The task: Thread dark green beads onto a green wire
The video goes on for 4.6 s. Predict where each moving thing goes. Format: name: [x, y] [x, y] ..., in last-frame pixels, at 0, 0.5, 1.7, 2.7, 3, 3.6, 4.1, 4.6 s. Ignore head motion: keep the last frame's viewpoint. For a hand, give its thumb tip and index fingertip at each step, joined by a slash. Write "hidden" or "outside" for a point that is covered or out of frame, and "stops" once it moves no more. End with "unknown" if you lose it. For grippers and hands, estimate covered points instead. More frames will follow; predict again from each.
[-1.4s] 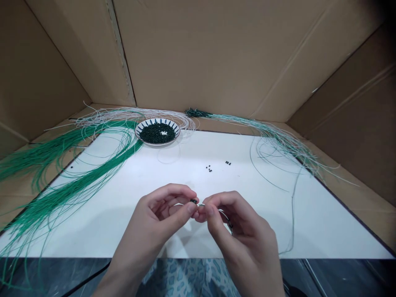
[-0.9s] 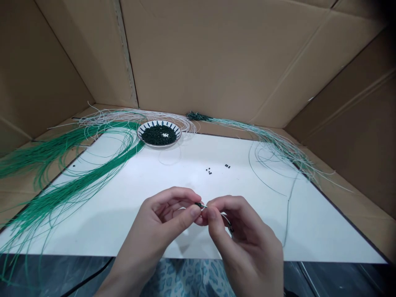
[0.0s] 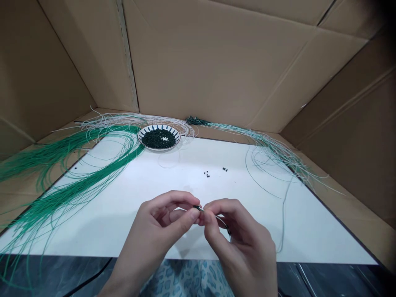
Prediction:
green and white wire pair: [213, 214] [216, 218] [218, 215] [218, 221] [219, 221] [217, 218] [218, 218] [222, 226]
dark green bead: [197, 207] [199, 214] [209, 213] [205, 213] [207, 215] stops
left hand: [201, 208]/[200, 204] [201, 215]/[207, 216] [209, 208]/[203, 204] [208, 206]/[200, 204] [211, 205]/[202, 204] [214, 206]/[203, 207] [211, 208]/[200, 207] [207, 208]/[200, 205]
right hand: [205, 211]/[203, 219] [205, 214]/[205, 223] [213, 208]/[209, 222] [208, 213]/[209, 226] [208, 214]/[210, 228] [210, 208]/[209, 226] [209, 210]/[210, 225] [209, 217]/[210, 226]

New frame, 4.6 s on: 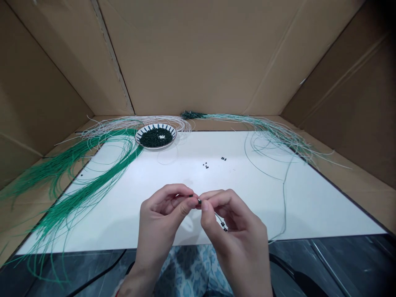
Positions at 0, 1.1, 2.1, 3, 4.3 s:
green and white wire pair: [212, 210] [210, 210] [209, 204] [212, 210] [193, 188]
left hand: [198, 195]/[191, 193] [196, 200]/[190, 196] [200, 200]/[198, 196] [196, 199]/[199, 198] [189, 188]/[188, 184]
right hand: [200, 203]/[200, 211] [201, 202]/[200, 213] [202, 191]/[198, 206] [199, 200]/[200, 210] [192, 187]/[192, 190]

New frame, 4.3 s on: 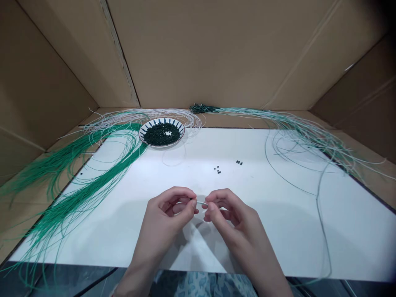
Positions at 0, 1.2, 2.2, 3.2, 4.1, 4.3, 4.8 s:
green and white wire pair: [204, 204] [214, 216] [217, 219] [218, 222] [224, 239] [223, 241] [218, 228]
dark green bead: hidden hidden [209, 216] hidden [216, 235] [216, 238] [212, 229]
left hand: [198, 203]/[197, 199] [199, 206]/[205, 204] [204, 211]/[213, 211] [204, 216]/[223, 220] [213, 231]/[221, 236] [214, 232]/[222, 236] [208, 217]/[206, 214]
right hand: [203, 203]/[202, 206] [205, 214]/[213, 230] [207, 216]/[220, 231] [208, 219]/[224, 232] [216, 235]/[220, 251] [215, 237]/[210, 247] [213, 228]/[213, 235]

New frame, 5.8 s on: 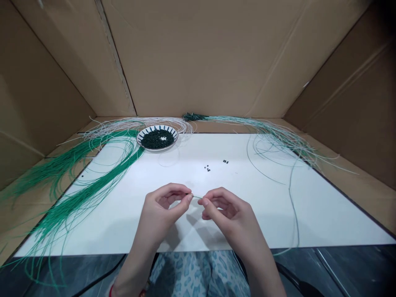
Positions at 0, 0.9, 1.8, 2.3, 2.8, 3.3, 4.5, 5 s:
green and white wire pair: [199, 198] [202, 200] [196, 200] [197, 201] [198, 204] [199, 213] [207, 228] [206, 225]
dark green bead: hidden [189, 195] [187, 192] [188, 195] [187, 199] [187, 207] [192, 218] [193, 217]
left hand: [192, 197]/[191, 194] [194, 198]/[194, 190] [192, 195]/[186, 192] [194, 197]/[186, 195] [190, 202]/[189, 199] [193, 211]/[188, 207] [201, 223]/[194, 219] [200, 220]/[196, 219]
right hand: [198, 198]/[202, 202] [199, 198]/[203, 212] [197, 203]/[199, 212] [198, 197]/[197, 210] [195, 205]/[200, 217] [196, 217]/[201, 226] [201, 228]/[208, 243] [200, 226]/[206, 241]

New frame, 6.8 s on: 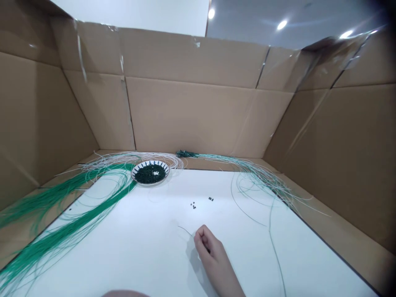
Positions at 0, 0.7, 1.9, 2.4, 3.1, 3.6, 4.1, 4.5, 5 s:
green and white wire pair: [191, 234] hidden [208, 225] [195, 239] [203, 251] [214, 247] [224, 236] stops

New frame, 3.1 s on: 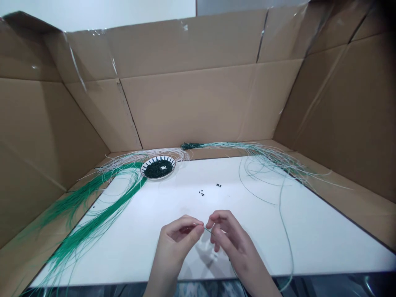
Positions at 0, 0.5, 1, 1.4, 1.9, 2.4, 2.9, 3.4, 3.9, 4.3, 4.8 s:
green and white wire pair: [209, 230] [222, 227] [232, 217] [233, 218] [231, 215] [215, 218] [201, 224] [190, 230] [190, 233] [191, 236] [192, 235]
dark green bead: [203, 195] [203, 195] [203, 193] [202, 191] [202, 198] [201, 211] [187, 215] [175, 220] [177, 226] [179, 229] [179, 229]
left hand: [205, 224]/[203, 227] [214, 225]/[217, 222] [205, 192]/[203, 189] [207, 191]/[205, 189] [212, 197]/[210, 199] [204, 211]/[202, 207] [188, 213]/[189, 215] [177, 218]/[179, 219] [181, 225]/[178, 225] [179, 228]/[182, 228] [182, 230]/[183, 229]
right hand: [211, 224]/[208, 228] [221, 225]/[219, 233] [233, 217]/[232, 224] [234, 218]/[233, 225] [235, 211]/[231, 219] [209, 216]/[209, 224] [195, 222]/[194, 230] [185, 229]/[183, 236] [187, 232]/[186, 242] [188, 234]/[186, 243] [182, 233]/[188, 240]

